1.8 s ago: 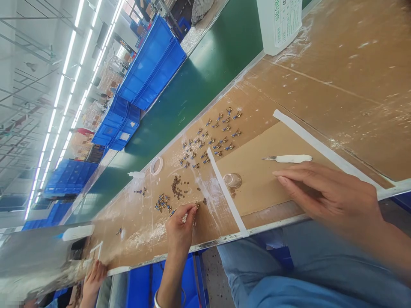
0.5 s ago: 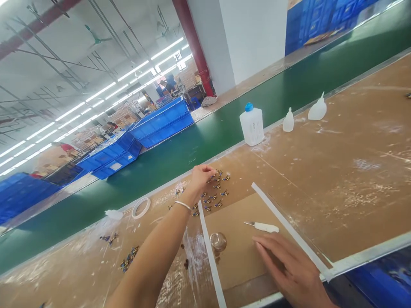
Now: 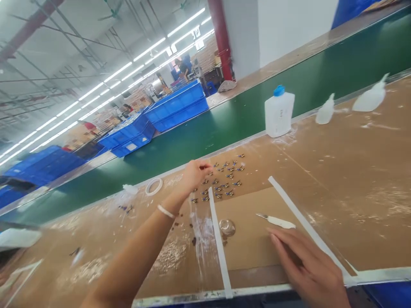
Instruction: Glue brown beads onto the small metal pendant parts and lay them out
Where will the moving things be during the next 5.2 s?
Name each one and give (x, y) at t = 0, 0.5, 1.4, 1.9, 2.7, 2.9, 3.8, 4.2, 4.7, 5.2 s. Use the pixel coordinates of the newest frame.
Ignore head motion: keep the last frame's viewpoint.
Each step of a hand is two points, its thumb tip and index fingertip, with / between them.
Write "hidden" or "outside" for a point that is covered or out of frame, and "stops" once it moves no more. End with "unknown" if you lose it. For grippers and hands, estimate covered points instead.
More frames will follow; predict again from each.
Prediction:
left hand: (213, 170)/(213, 172) (189, 232)/(194, 231) (182, 249)/(188, 247) (193, 248)/(196, 249) (187, 257)/(192, 262) (194, 248)/(197, 249) (189, 245)/(192, 250) (188, 245)/(190, 249) (178, 261)/(186, 256) (183, 255)/(190, 252)
right hand: (278, 240)/(271, 231) (272, 246)/(267, 238) stops

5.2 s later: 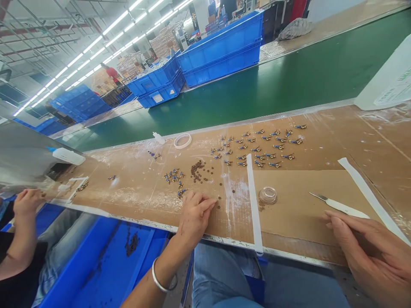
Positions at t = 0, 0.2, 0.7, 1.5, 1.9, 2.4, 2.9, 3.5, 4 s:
small metal pendant: hidden hidden hidden hidden hidden hidden (203, 187) (243, 186) (265, 184)
left hand: (212, 202)/(218, 202) (213, 202)/(218, 203) (213, 203)/(219, 203) (213, 209)/(220, 205) (195, 202)/(199, 199) (181, 192)/(186, 191) (204, 184)/(200, 181) (246, 187)/(237, 185) (267, 187)/(263, 186)

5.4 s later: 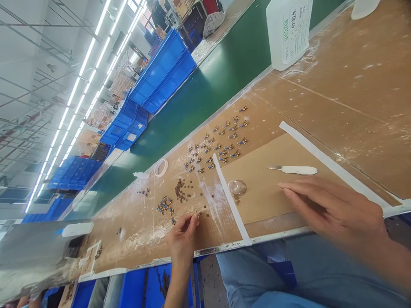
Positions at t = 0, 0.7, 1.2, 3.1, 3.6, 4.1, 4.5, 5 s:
small metal pendant: (173, 221) (173, 221) (173, 221) (177, 213) (216, 190) (225, 185) (222, 187) (205, 215)
left hand: (197, 215)/(196, 215) (199, 213)/(199, 215) (200, 214)/(200, 216) (180, 217)/(181, 211) (216, 190)/(213, 189) (226, 188)/(224, 186) (220, 193)/(218, 190) (204, 217)/(201, 216)

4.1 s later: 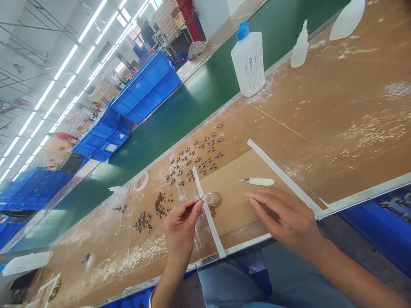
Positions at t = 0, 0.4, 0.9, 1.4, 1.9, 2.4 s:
small metal pendant: (202, 199) (198, 201) (184, 230) (184, 229) (184, 228) (179, 213)
brown bead: (187, 231) (187, 231) (187, 231) (186, 231) (187, 230) (182, 213)
left hand: (202, 202)/(201, 200) (197, 207)/(195, 204) (182, 234)/(180, 233) (184, 233)/(182, 232) (185, 233)/(185, 232) (178, 217)/(176, 215)

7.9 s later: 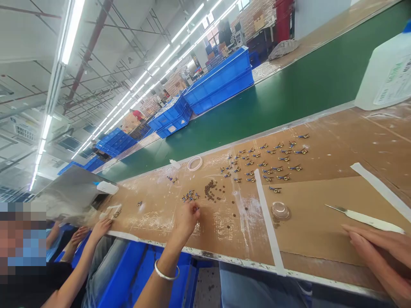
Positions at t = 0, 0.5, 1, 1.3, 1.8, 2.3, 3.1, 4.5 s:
small metal pendant: (198, 208) (245, 209) (273, 202) (276, 200) (275, 200) (223, 222) (228, 224) (276, 284)
brown bead: (228, 227) hidden hidden hidden hidden hidden (224, 225) (271, 287)
left hand: (199, 211)/(200, 212) (244, 208)/(240, 205) (270, 203)/(268, 202) (273, 201)/(275, 202) (270, 202)/(272, 201) (221, 222)/(218, 220) (225, 224)/(224, 222) (268, 290)/(271, 285)

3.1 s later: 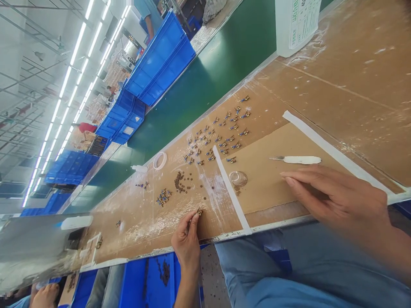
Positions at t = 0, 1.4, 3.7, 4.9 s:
small metal pendant: (200, 212) (235, 258) hidden hidden
small metal pendant: hidden hidden (160, 204) (168, 212)
brown bead: (200, 213) (239, 256) hidden hidden
left hand: (197, 215)/(196, 212) (231, 266)/(229, 263) (160, 204)/(160, 204) (164, 213)/(167, 205)
right hand: (291, 178)/(285, 175) (253, 256)/(243, 254) unknown

